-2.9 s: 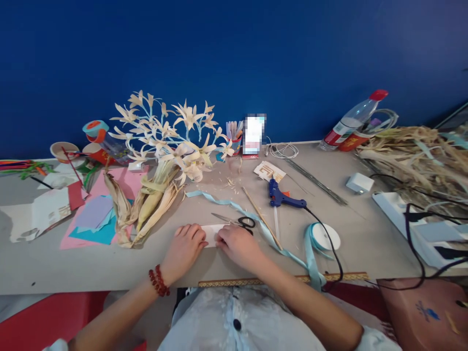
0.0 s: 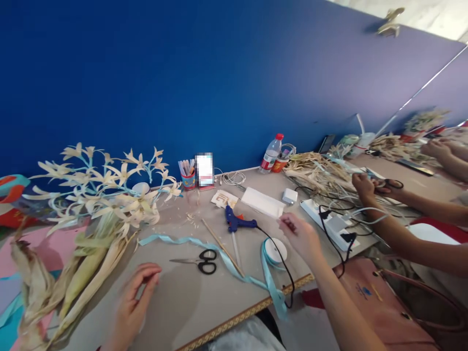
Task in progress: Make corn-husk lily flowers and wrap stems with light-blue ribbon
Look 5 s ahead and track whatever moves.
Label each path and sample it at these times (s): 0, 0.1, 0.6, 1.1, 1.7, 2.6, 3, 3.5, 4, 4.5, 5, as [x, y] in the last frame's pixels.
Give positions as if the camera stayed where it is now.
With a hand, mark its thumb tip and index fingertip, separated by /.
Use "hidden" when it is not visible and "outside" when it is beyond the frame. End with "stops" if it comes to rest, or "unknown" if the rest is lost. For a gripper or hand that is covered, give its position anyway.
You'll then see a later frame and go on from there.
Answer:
folded white paper: [263, 203] [264, 206] [260, 203] [257, 187] [248, 176] [257, 200] stops
blue hot glue gun: [235, 221] [235, 221] [235, 221] [235, 221] [235, 221] [235, 221] [235, 221] [235, 221] [235, 217] [256, 212] [256, 212]
right hand: [279, 223]/[278, 225] [284, 223]/[284, 225] [272, 214]/[273, 217] [267, 199]/[266, 201] [256, 190]/[255, 191] [270, 213]/[269, 214] [271, 211]/[270, 210] [250, 227]/[243, 222] [251, 224]/[246, 220] [267, 221]/[264, 216] [267, 221]/[265, 215]

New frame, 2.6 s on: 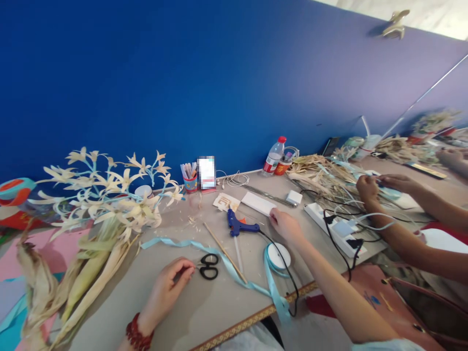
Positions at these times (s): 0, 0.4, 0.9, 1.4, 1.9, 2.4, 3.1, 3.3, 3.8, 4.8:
blue hot glue gun: [238, 225] [238, 225] [237, 225] [237, 221] [258, 216] [258, 216] [258, 216] [258, 217] [270, 213] [260, 215]
left hand: [193, 269]/[195, 273] [192, 268]/[195, 271] [193, 269]/[195, 272] [202, 218]/[203, 216] [216, 202]/[212, 203] [214, 204]/[213, 203] [224, 203]/[226, 200] [242, 207]/[245, 204] [248, 196]/[247, 194] [239, 202]/[243, 200]
right hand: [272, 217]/[271, 218] [274, 215]/[272, 214] [252, 231]/[245, 226] [253, 228]/[248, 224] [269, 225]/[267, 220] [270, 225]/[267, 219] [270, 224]/[267, 219] [271, 225]/[267, 220] [283, 222]/[281, 217] [270, 225]/[269, 218]

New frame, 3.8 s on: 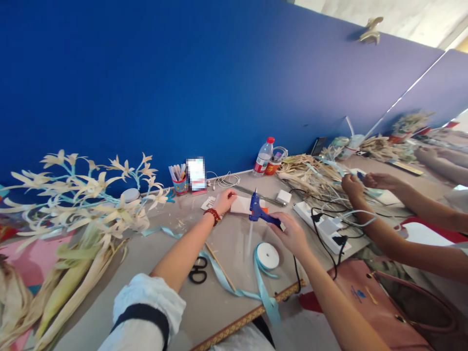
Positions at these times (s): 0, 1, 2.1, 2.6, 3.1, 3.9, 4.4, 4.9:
printed cardboard scrap: [208, 204] [208, 204] [205, 211] [204, 215] [177, 257] outside outside hidden
left hand: [238, 197]/[237, 195] [228, 202]/[233, 200] [202, 219]/[202, 199] [200, 226]/[196, 205] [168, 266]/[189, 263] outside unknown
right hand: [271, 222]/[269, 217] [259, 225]/[258, 218] [216, 219]/[211, 195] [223, 224]/[219, 191] [231, 240]/[226, 229] [207, 273]/[203, 273] [206, 273]/[203, 271] [214, 267]/[210, 265]

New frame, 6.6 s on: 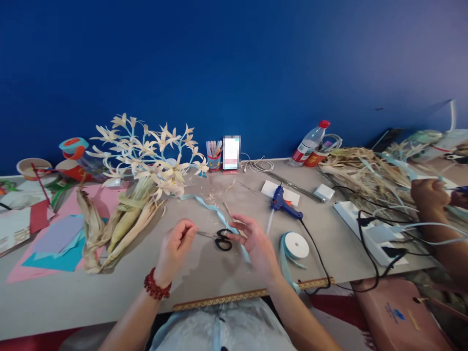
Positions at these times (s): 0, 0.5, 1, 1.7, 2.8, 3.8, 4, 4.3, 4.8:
thin wooden stick: [230, 214] [230, 214] [241, 231] [256, 227] [257, 216] [245, 200] [246, 203] [237, 201] [237, 204]
right hand: [254, 228]/[236, 218] [254, 214]/[251, 215] [238, 220]/[239, 222] [230, 198]/[229, 197] [251, 195]/[252, 194] [241, 190]/[243, 191] [242, 194]/[243, 193] [234, 195]/[236, 192] [242, 193]/[238, 194]

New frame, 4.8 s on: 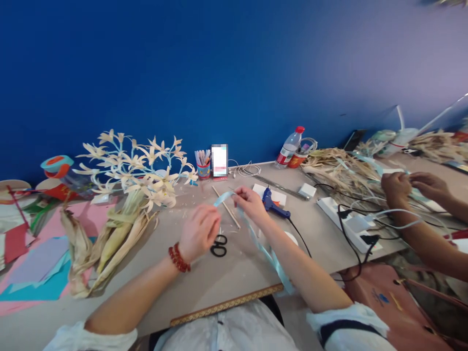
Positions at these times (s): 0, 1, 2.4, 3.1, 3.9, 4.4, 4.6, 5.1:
black-handled scissors: [217, 246] [240, 218] [222, 195] [213, 209] [221, 228] [219, 231] [225, 223] [225, 223]
left hand: [219, 225]/[223, 220] [231, 254]/[235, 233] [228, 245]/[225, 218] [166, 266]/[162, 242] [154, 275]/[151, 252] [212, 243]/[219, 232] [224, 234]/[228, 223] [220, 222]/[222, 225]
right hand: [231, 198]/[228, 199] [236, 220]/[234, 221] [223, 197]/[220, 196] [216, 210]/[213, 210] [226, 233]/[224, 232] [225, 219]/[227, 217] [234, 217]/[234, 216] [259, 237]/[260, 236]

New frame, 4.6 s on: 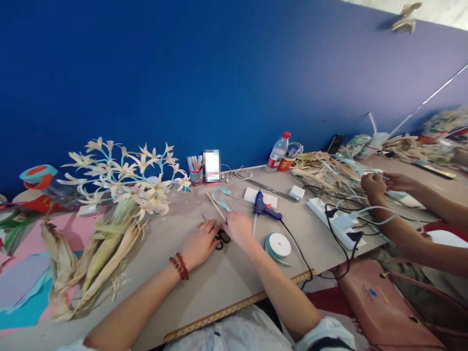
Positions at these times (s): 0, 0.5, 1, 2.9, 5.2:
light-blue ribbon roll: [278, 247] [283, 242] [281, 243] [250, 278] [178, 283]
left hand: [219, 240]/[223, 227] [214, 228]/[217, 230] [242, 245]/[242, 224] [72, 184]/[79, 180] [172, 272]/[176, 251]
right hand: [228, 221]/[228, 220] [254, 240]/[254, 239] [280, 252]/[276, 224] [253, 267]/[244, 253] [176, 265]/[170, 270]

